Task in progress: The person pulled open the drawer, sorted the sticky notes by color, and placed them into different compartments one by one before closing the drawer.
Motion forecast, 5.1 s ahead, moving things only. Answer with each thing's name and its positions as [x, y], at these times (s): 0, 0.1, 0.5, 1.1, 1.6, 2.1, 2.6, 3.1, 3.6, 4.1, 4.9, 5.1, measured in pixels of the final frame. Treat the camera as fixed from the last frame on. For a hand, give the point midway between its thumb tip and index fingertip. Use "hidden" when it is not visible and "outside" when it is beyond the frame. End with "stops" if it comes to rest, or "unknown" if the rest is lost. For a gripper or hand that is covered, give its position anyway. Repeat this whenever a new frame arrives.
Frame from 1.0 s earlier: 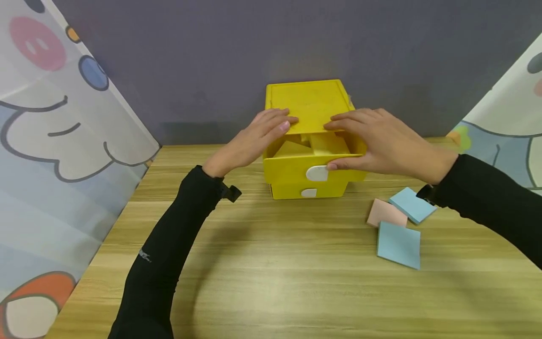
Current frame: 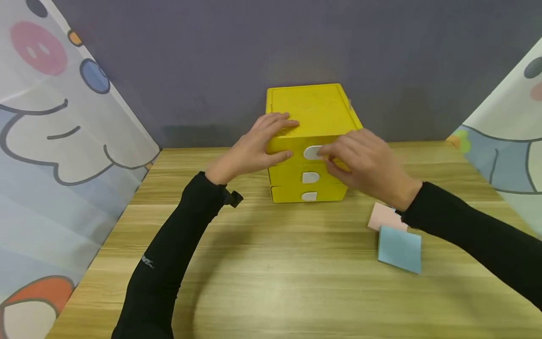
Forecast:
yellow drawer with white handle: [309, 176] [309, 176] [306, 179] [310, 194] stops
pink sticky note pad: [386, 218] [386, 218] [386, 218] [386, 218] [386, 218] [377, 220] [376, 220] [390, 177] [319, 187] [307, 194] [317, 190] [317, 190]
right hand: [325, 157] [321, 174] [315, 184] [321, 211] [352, 213] [379, 216] [376, 222] [391, 166] [313, 187] [303, 190] [310, 251] [307, 237]

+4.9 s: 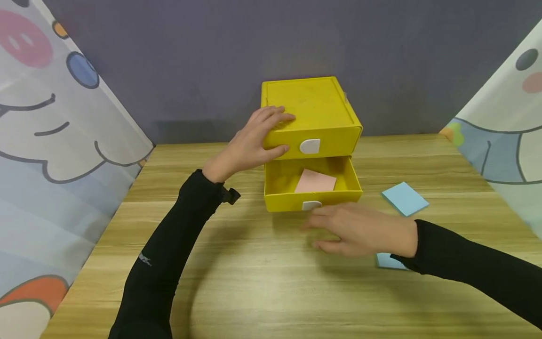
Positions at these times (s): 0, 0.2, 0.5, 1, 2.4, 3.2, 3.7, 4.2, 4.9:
yellow drawer with white handle: [312, 191] [310, 187] [309, 176] [307, 171] stops
blue sticky note pad: [405, 199] [405, 199] [405, 199] [405, 199] [405, 199] [375, 194] [302, 204] [291, 201] [290, 198]
blue sticky note pad: [392, 260] [392, 260] [392, 260] [392, 260] [392, 260] [392, 260] [392, 260] [392, 260] [391, 249]
right hand: [309, 241] [306, 227] [303, 209] [300, 199] [362, 215] [367, 193] [298, 205] [290, 200] [383, 256]

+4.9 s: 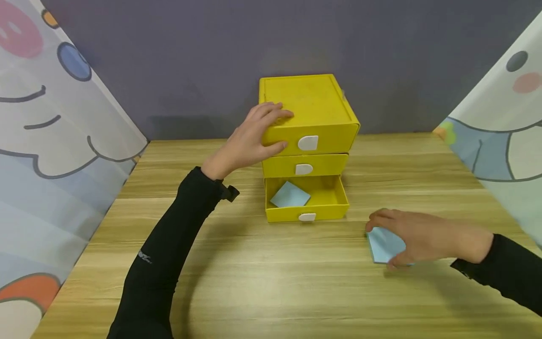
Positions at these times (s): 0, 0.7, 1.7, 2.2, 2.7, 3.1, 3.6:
blue sticky note pad: [388, 245] [368, 246] [310, 194] stops
right hand: [379, 252] [358, 250] [304, 196] [304, 188] [299, 205] [297, 217] [295, 215]

